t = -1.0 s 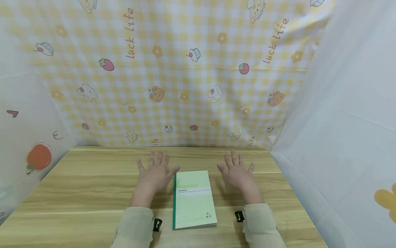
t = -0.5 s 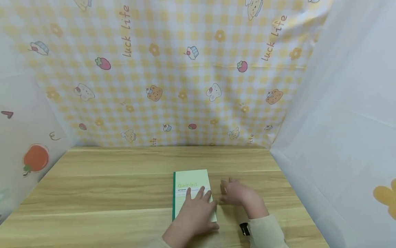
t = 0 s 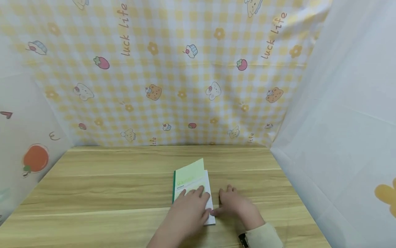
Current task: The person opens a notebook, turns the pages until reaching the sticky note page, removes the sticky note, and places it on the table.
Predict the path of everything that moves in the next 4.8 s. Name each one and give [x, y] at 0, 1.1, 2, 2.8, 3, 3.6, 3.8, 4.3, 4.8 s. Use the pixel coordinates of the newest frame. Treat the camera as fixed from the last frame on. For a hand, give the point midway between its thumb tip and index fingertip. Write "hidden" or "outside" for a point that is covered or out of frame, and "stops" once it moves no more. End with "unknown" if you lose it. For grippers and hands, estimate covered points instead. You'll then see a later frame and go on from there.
green notebook: [193, 196] [173, 199] [176, 193] [171, 196] [171, 196] [175, 200] stops
left hand: [206, 205] [172, 212] [177, 201] [155, 196] [148, 198] [182, 218] [184, 220] [177, 202] [189, 216]

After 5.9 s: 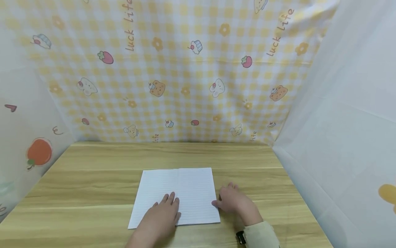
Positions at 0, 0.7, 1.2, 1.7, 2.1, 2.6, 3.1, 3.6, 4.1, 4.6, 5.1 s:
left hand: [175, 209] [179, 215] [179, 215] [181, 214] [178, 206] [169, 185] [176, 212] [180, 219] [181, 223] [181, 206] [171, 191]
right hand: [216, 200] [216, 205] [213, 204] [211, 206] [216, 202] [214, 205] [217, 208] [216, 207] [213, 208] [215, 202] [215, 204]

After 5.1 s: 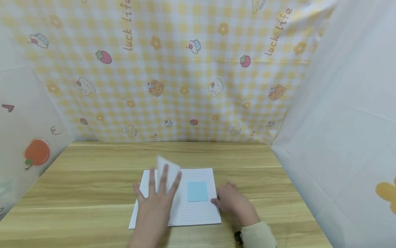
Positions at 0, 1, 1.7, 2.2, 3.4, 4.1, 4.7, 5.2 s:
light blue sticky note: [197, 192] [197, 192] [197, 192] [197, 192] [192, 191] [217, 173] [224, 182] [223, 185]
left hand: [169, 190] [175, 222] stops
right hand: [214, 203] [214, 203] [214, 204] [215, 201] [193, 190] [215, 174] [226, 183] [223, 187]

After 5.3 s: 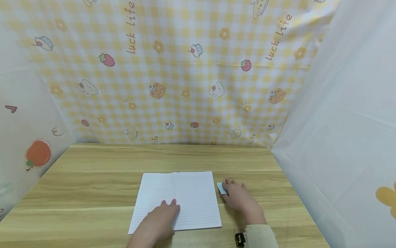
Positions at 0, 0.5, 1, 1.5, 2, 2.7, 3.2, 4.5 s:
green notebook: [177, 201] [177, 201] [177, 201] [177, 201] [177, 201] [177, 201] [177, 201] [197, 197]
left hand: [173, 223] [173, 222] [173, 222] [173, 221] [173, 221] [136, 193] [135, 192] [188, 201]
right hand: [221, 190] [218, 191] [226, 192] [219, 194] [217, 196] [217, 197] unknown

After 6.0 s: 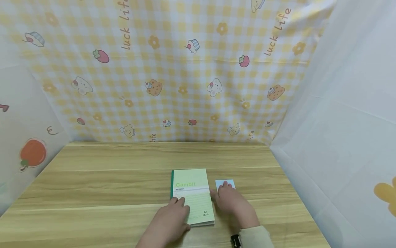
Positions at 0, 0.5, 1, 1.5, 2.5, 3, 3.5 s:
green notebook: [192, 197] [192, 197] [192, 194] [178, 194] stops
left hand: [186, 224] [184, 220] [188, 203] [160, 198] [176, 198] [177, 200] [171, 209]

